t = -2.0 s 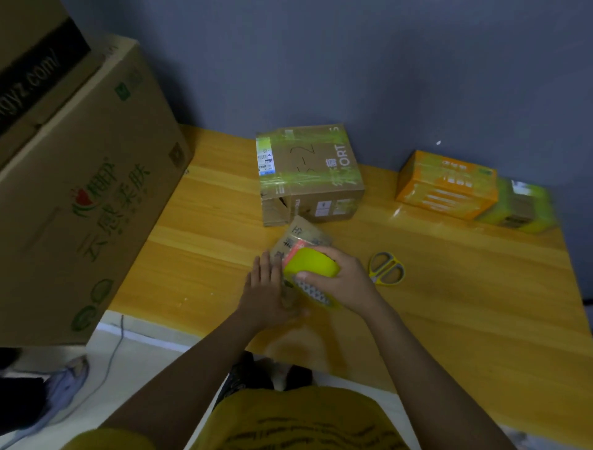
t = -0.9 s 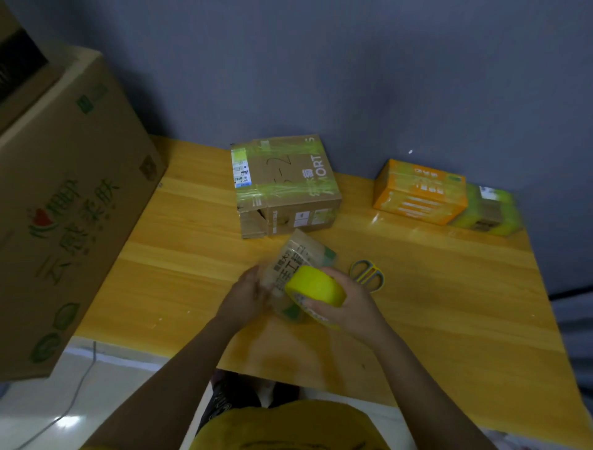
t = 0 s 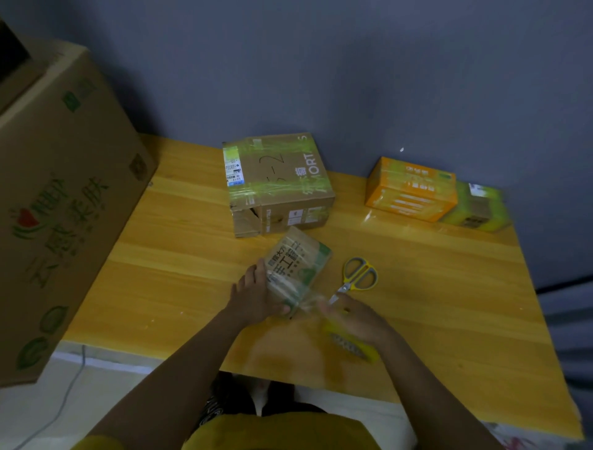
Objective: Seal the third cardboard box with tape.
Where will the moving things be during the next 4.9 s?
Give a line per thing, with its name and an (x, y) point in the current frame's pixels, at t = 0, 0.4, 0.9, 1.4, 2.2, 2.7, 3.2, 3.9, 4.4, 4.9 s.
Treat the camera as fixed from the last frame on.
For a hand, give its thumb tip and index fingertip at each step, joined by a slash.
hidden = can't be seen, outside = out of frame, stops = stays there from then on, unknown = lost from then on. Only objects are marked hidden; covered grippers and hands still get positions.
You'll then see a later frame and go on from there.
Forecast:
small cardboard box with red stripe: (296, 265) (296, 264) (293, 256) (291, 257) (289, 257) (291, 255) (292, 255) (293, 250) stops
yellow tape roll: (350, 340) (347, 319) (347, 319) (347, 319) (347, 319) (347, 319) (333, 313) (339, 329) (348, 334) (392, 334)
yellow-handled scissors: (354, 278) (349, 279) (354, 286) (360, 271) (341, 273) (366, 278) (361, 282) stops
left hand: (293, 305)/(260, 255) (299, 303)/(272, 266) (322, 307)/(267, 261) (321, 311)/(267, 262) (287, 296)/(265, 259) (288, 298)/(268, 256) (296, 287)/(265, 258) (313, 277)/(266, 246) (305, 278)/(264, 247) (306, 279)/(269, 247)
right hand: (315, 301)/(328, 299) (357, 281)/(351, 268) (365, 283)/(356, 274) (363, 276)/(365, 265) (339, 285)/(347, 267) (365, 278)/(374, 269) (306, 296)/(311, 304) (317, 305)/(316, 303) (336, 305)/(336, 306) (366, 361)/(362, 345)

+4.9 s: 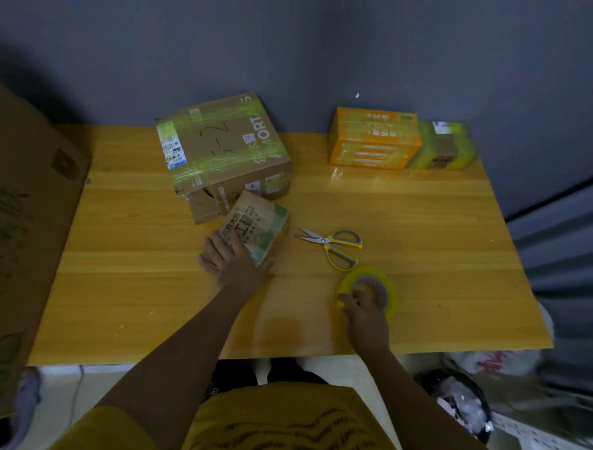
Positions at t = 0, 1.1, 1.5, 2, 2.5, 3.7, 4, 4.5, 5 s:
small cardboard box with red stripe: (255, 225) (256, 239) (250, 248) (252, 247) (266, 250) (260, 187) (272, 183) (219, 151) (253, 167)
left hand: (273, 254)/(227, 228) (243, 246)/(221, 232) (247, 252)/(232, 245) (238, 243)/(227, 241) (264, 251)/(231, 228) (248, 131)/(228, 135) (249, 124)/(255, 124) (156, 81)/(178, 98) (170, 101)/(221, 137)
right hand: (346, 321)/(341, 307) (261, 251)/(266, 248) (269, 246)/(276, 237) (272, 241)/(278, 229) (238, 207)/(236, 186) (280, 169)/(276, 166) (271, 123)/(276, 126) (184, 145)/(199, 140) (267, 191)/(266, 182)

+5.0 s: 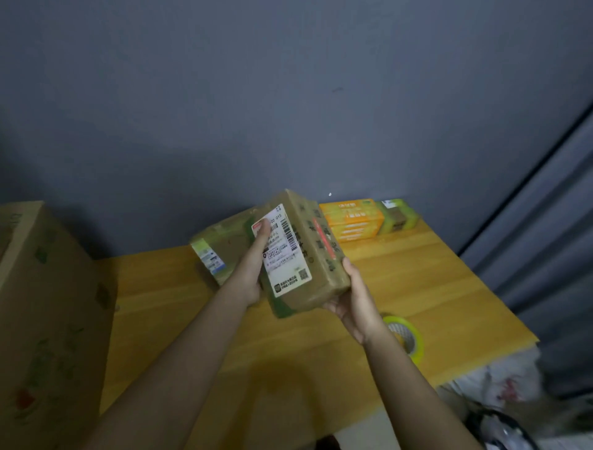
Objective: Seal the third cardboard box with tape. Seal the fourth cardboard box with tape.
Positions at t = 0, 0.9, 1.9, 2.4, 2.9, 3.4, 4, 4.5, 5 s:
small cardboard box with red stripe: (298, 253) (416, 242) (412, 240) stops
medium cardboard box with yellow tape marked 5-2: (225, 248) (225, 248) (244, 258) (250, 258) (257, 278) (261, 286) (254, 264) (258, 272) (248, 285)
left hand: (270, 219)/(286, 236) (402, 237)/(392, 234) (244, 260)/(226, 259) (223, 265)/(227, 269) (206, 278)/(194, 265) (220, 304)/(206, 283) (228, 243)/(207, 231) (244, 238)/(224, 243) (269, 295)/(262, 292)
right hand: (338, 259)/(323, 258) (445, 232)/(451, 229) (296, 251)/(288, 234) (246, 291)/(233, 266) (282, 297)/(289, 260) (300, 281)/(297, 255) (279, 237)/(293, 224) (284, 253)/(291, 250) (277, 258)/(274, 263)

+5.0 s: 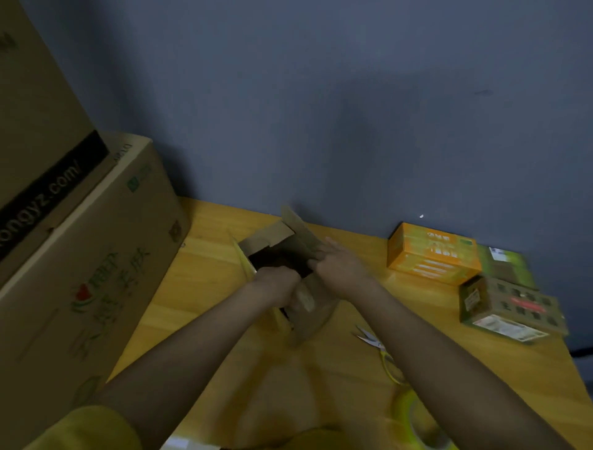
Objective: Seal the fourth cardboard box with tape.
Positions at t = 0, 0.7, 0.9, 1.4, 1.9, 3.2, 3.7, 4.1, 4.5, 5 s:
medium cardboard box with yellow tape marked 5-2: (289, 276) (284, 279) (280, 277) (281, 277) (280, 277) (279, 285) (281, 283) stops
left hand: (295, 303)/(290, 296) (267, 297)/(269, 289) (267, 292)/(270, 284) (270, 292)/(276, 290) (276, 285)/(273, 292) (260, 254)/(243, 220) (264, 244)/(253, 208) (276, 237)/(281, 214) (270, 235)/(284, 215) (280, 233)/(291, 217)
right hand: (320, 268)/(316, 271) (282, 296)/(286, 298) (282, 295)/(283, 296) (281, 296)/(284, 296) (280, 292)/(282, 297) (303, 254)/(326, 226) (297, 250)/(307, 225) (293, 251)/(296, 228) (302, 264)/(297, 240) (297, 237)/(297, 221)

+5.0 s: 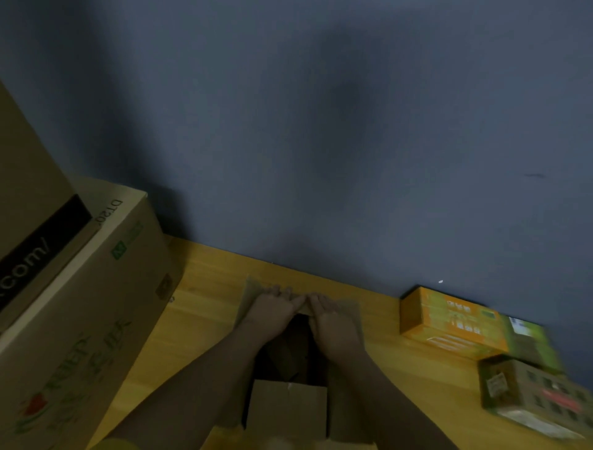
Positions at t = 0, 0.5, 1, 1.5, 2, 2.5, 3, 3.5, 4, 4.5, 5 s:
left hand: (291, 308)/(304, 287) (333, 327)/(349, 290) outside outside outside outside (276, 443)/outside (291, 412)/(308, 383) (295, 385)/(313, 363) (299, 382)/(312, 351) (291, 402)/(313, 350)
right hand: (310, 315)/(310, 292) (402, 401)/(405, 375) outside outside outside outside outside outside outside (293, 448)/outside (286, 442)/(292, 433)

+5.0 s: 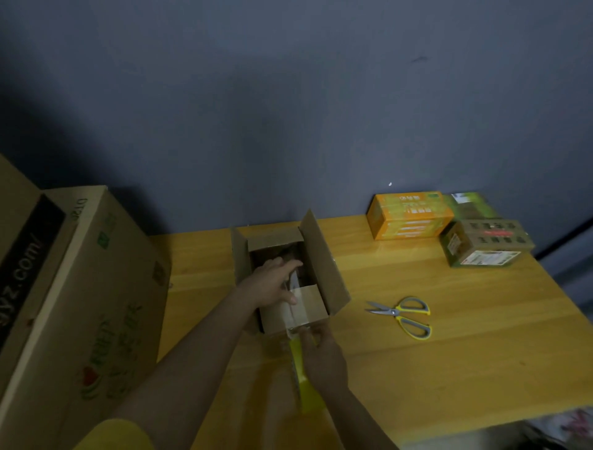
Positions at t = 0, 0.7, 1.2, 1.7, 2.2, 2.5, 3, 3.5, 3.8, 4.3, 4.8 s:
yellow-handled scissors: (402, 315) (402, 315) (402, 315) (402, 315) (402, 315) (402, 315) (402, 315) (402, 315) (401, 312) (393, 327) (376, 336)
left hand: (298, 300)/(302, 261) (300, 292)/(301, 278) (299, 283)/(300, 266) (291, 262)/(296, 238) (299, 283)/(290, 289) (303, 302)/(293, 300) (291, 298)/(294, 278) (297, 316)/(297, 294) (297, 328)/(291, 310) (306, 338)/(278, 347) (308, 337)/(290, 333)
right hand: (303, 326)/(307, 323) (304, 327)/(306, 324) (303, 326)/(306, 325) (303, 325)/(305, 325) (305, 324)/(307, 325) (305, 328)/(308, 328) (305, 368)/(308, 363) (378, 347)/(374, 337) (406, 336)/(410, 310) (398, 326)/(404, 317) (382, 356)/(386, 341)

